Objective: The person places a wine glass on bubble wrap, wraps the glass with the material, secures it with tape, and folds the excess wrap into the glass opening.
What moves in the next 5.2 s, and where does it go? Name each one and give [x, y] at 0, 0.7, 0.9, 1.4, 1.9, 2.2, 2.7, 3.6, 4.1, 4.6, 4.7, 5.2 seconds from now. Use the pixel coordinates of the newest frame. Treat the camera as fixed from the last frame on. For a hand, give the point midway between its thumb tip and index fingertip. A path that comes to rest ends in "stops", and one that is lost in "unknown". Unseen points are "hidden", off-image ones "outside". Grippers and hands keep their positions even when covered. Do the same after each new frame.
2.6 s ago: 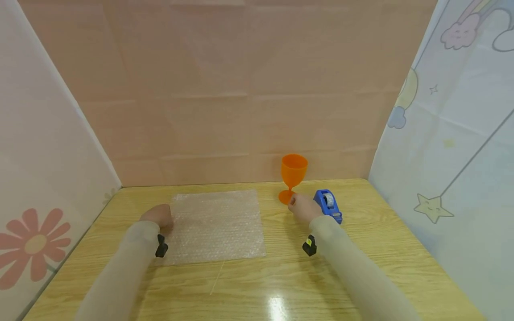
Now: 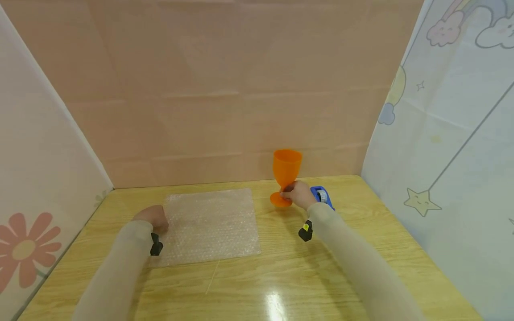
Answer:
orange plastic wine glass: [285, 175] [287, 176] [287, 177] [290, 177] [292, 176] [293, 175] [296, 174] [295, 174] [293, 173] [292, 174] [292, 174] [284, 177]
clear bubble wrap sheet: [209, 225] [208, 224] [209, 225] [215, 225] [230, 227] [238, 226] [246, 225] [252, 224] stops
left hand: [159, 231] [159, 231] [159, 231] [165, 231] [182, 229] [191, 228] [203, 229] [209, 228] stops

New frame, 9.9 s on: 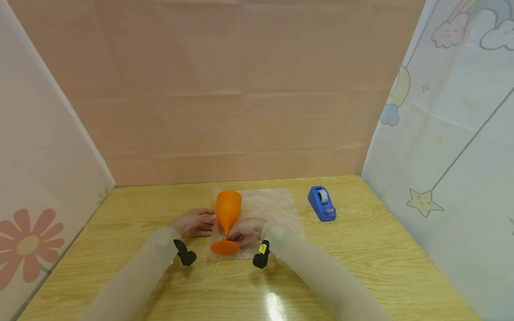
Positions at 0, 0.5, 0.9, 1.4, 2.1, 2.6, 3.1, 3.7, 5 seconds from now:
orange plastic wine glass: [228, 218] [228, 217] [229, 217] [229, 217] [230, 216] [234, 216] [238, 216] stops
left hand: [218, 218] [218, 217] [218, 217] [219, 217] [221, 216] [225, 214] [229, 212] stops
right hand: [226, 241] [226, 236] [239, 218] [239, 213] [239, 213] [245, 213] [249, 213] [254, 207] [245, 214]

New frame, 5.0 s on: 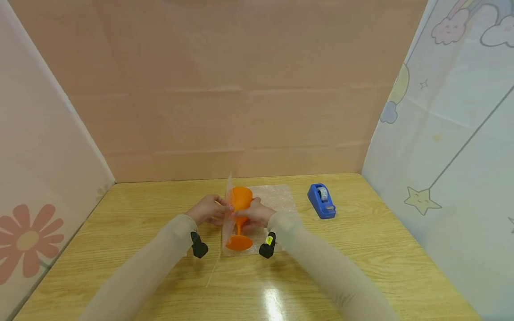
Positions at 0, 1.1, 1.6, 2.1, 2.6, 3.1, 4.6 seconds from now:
left hand: [232, 210] [232, 208] [232, 207] [233, 206] [233, 206] [233, 205] [241, 204]
right hand: [245, 211] [245, 213] [247, 206] [248, 204] [248, 205] [248, 205] [255, 205]

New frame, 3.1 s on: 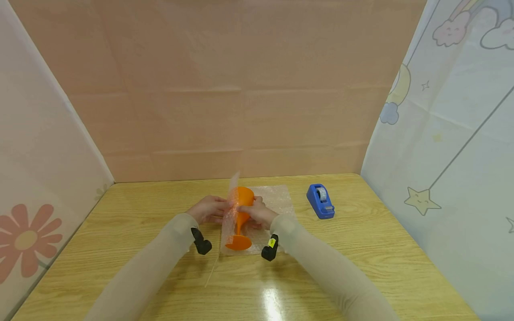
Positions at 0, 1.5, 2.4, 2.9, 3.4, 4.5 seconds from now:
left hand: [233, 205] [241, 205] [242, 206] [240, 203] [242, 208] [248, 207]
right hand: [248, 206] [255, 205] [252, 208] [253, 208] [253, 209] [260, 211]

